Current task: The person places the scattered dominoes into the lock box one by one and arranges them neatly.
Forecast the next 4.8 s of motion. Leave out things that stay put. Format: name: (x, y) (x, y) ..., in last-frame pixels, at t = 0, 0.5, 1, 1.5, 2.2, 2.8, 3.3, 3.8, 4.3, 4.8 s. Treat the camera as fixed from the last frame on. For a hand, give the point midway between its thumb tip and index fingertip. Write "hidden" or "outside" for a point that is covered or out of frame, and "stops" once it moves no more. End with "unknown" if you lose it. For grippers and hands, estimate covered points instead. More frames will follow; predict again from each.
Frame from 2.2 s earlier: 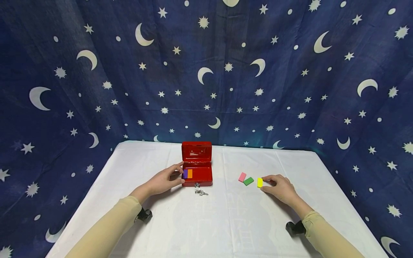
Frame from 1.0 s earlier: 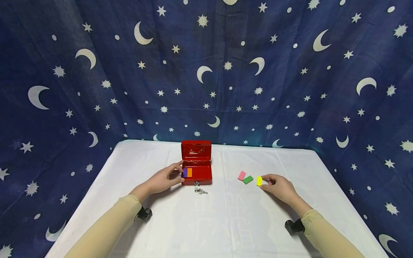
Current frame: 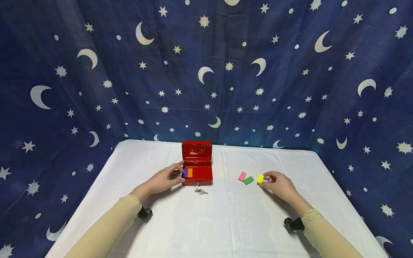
yellow domino: (261, 178) (247, 171) (229, 168) (216, 168) (204, 168) (197, 170) (195, 172) stops
right hand: (264, 181) (251, 174) (231, 170) (219, 169) (207, 169) (200, 172) stops

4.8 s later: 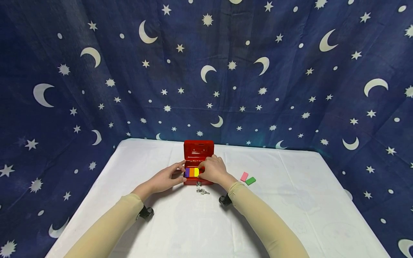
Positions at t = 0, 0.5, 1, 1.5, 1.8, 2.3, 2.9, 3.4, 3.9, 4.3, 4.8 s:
right hand: (199, 174) (199, 174) (199, 174) (199, 172) (205, 169) (228, 171) (253, 171) (254, 183) stops

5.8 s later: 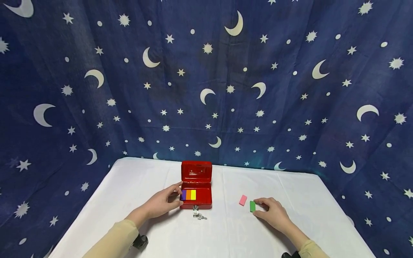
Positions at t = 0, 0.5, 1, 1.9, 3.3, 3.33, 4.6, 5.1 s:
green domino: (252, 206) (253, 207) (252, 206) (252, 206) (251, 196) (250, 196) (219, 189) (211, 189)
right hand: (255, 209) (256, 209) (256, 210) (256, 209) (255, 199) (254, 199) (222, 192) (214, 190)

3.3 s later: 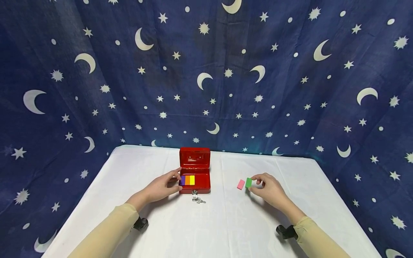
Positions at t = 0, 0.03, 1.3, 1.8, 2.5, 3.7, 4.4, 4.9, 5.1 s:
green domino: (248, 183) (248, 182) (218, 176) (209, 176) (201, 176) (198, 178) stops
right hand: (252, 185) (252, 185) (220, 178) (212, 177) (204, 178) (200, 180) stops

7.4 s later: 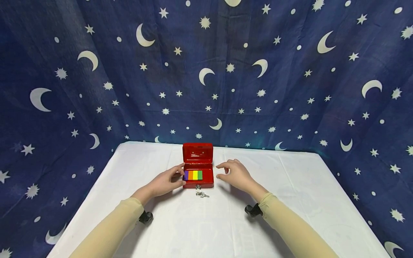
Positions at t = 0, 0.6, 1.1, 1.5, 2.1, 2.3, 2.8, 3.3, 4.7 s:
right hand: (218, 173) (235, 171) (245, 175) (247, 180) stops

